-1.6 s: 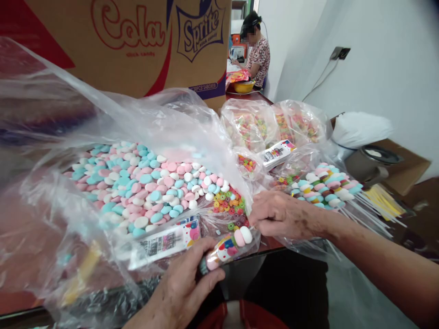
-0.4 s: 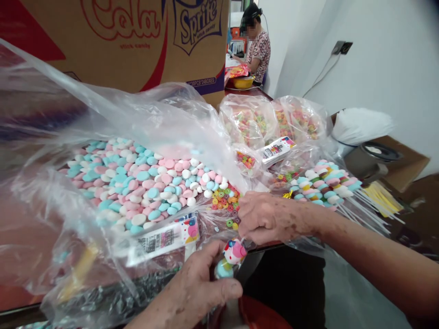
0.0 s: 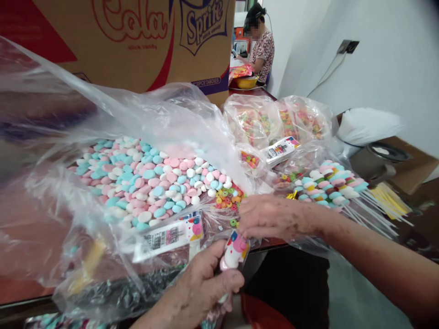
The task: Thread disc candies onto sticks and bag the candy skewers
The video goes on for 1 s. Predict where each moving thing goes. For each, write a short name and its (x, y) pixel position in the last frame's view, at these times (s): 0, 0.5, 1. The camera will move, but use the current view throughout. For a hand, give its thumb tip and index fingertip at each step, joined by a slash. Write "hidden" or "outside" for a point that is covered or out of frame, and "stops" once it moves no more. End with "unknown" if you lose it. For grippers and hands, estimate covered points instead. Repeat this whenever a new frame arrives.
marshmallow candy skewer: (230, 263) (217, 273) (215, 254)
clear printed candy wrapper: (228, 267) (216, 279) (214, 261)
left hand: (245, 273)/(242, 272) (228, 229)/(234, 250) (216, 215)/(218, 231)
right hand: (243, 234)/(248, 240) (233, 216)/(221, 203) (218, 239)/(222, 220)

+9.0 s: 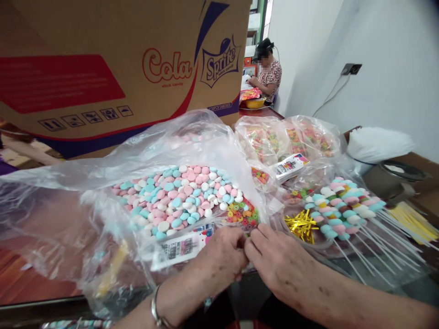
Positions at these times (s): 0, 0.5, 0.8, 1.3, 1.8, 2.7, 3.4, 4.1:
marshmallow candy skewer: (224, 249) (227, 219) (216, 239) hidden hidden hidden hidden hidden
clear printed candy wrapper: (223, 247) (228, 215) (216, 236) hidden hidden hidden hidden hidden
clear printed candy wrapper: hidden hidden hidden (182, 250) (182, 250) (200, 239) (237, 244) (246, 242)
left hand: (247, 258)/(253, 262) (212, 216)/(239, 229) (198, 242)/(222, 258) unknown
right hand: (260, 256)/(247, 252) (237, 229)/(234, 245) (229, 239)/(227, 254) (203, 293)/(192, 299) (244, 244)/(236, 243) (240, 245)/(233, 230) (249, 239)/(249, 244) (260, 228)/(268, 244)

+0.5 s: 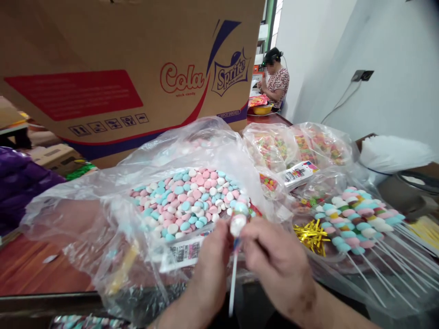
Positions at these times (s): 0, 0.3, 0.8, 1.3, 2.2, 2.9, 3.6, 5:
marshmallow candy skewer: (237, 224) (226, 243) hidden hidden hidden hidden hidden hidden
clear printed candy wrapper: (238, 220) (226, 240) hidden hidden hidden hidden hidden hidden
clear printed candy wrapper: hidden hidden (191, 253) (191, 253) (209, 242) (245, 250) (255, 248) (238, 246)
left hand: (223, 220)/(249, 234) (211, 245)/(232, 263) unknown
right hand: (247, 235)/(244, 251) (239, 244)/(237, 259) (212, 296)/(201, 302) (252, 251)/(244, 249) (248, 251)/(242, 236) (258, 245)/(258, 251) (269, 235)/(277, 252) (367, 258)/(351, 248)

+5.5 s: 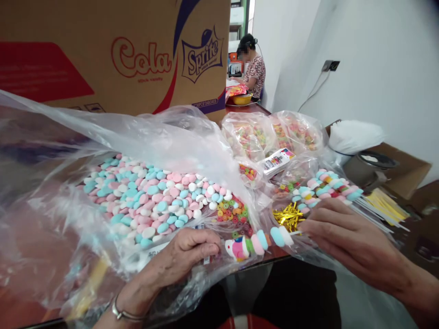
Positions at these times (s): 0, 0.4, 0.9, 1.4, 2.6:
clear printed candy wrapper: (221, 251) (223, 256) (223, 285) (233, 285) (219, 283)
marshmallow candy skewer: (259, 243) (253, 243) (240, 268) (234, 282) (220, 277)
left hand: (219, 248)/(219, 260) (224, 258)/(221, 269) (245, 295)/(246, 293) (254, 287)/(254, 277) (224, 233)/(227, 246)
right hand: (313, 235)/(299, 232) (296, 229)/(288, 232) (284, 238)/(277, 244) (260, 254)/(264, 260) (222, 247)/(228, 248)

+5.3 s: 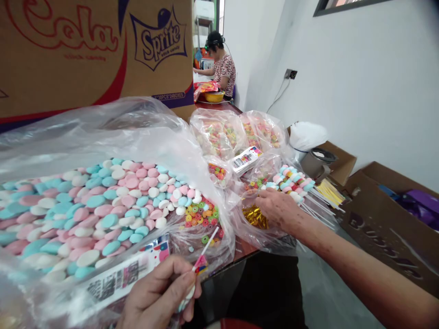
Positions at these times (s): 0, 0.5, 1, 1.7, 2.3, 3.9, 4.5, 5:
clear printed candy wrapper: hidden hidden (193, 301) (201, 307) (193, 316) (127, 276) hidden hidden
marshmallow candy skewer: hidden hidden (195, 296) (202, 300) (195, 309) (126, 282) hidden hidden
right hand: (262, 208)/(257, 208) (265, 203)/(260, 206) (266, 198)/(262, 204) (223, 246)/(226, 264) (223, 262)/(219, 261) (142, 304)/(143, 319) (168, 307)/(160, 323) (198, 270)/(188, 273)

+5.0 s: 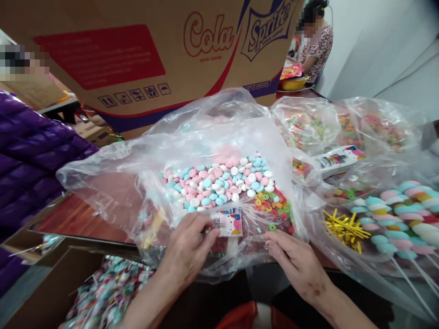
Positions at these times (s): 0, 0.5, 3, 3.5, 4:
clear printed candy wrapper: (221, 225) (226, 219) hidden hidden (284, 224)
left hand: (212, 232)/(211, 233) (221, 214)/(221, 222) unknown

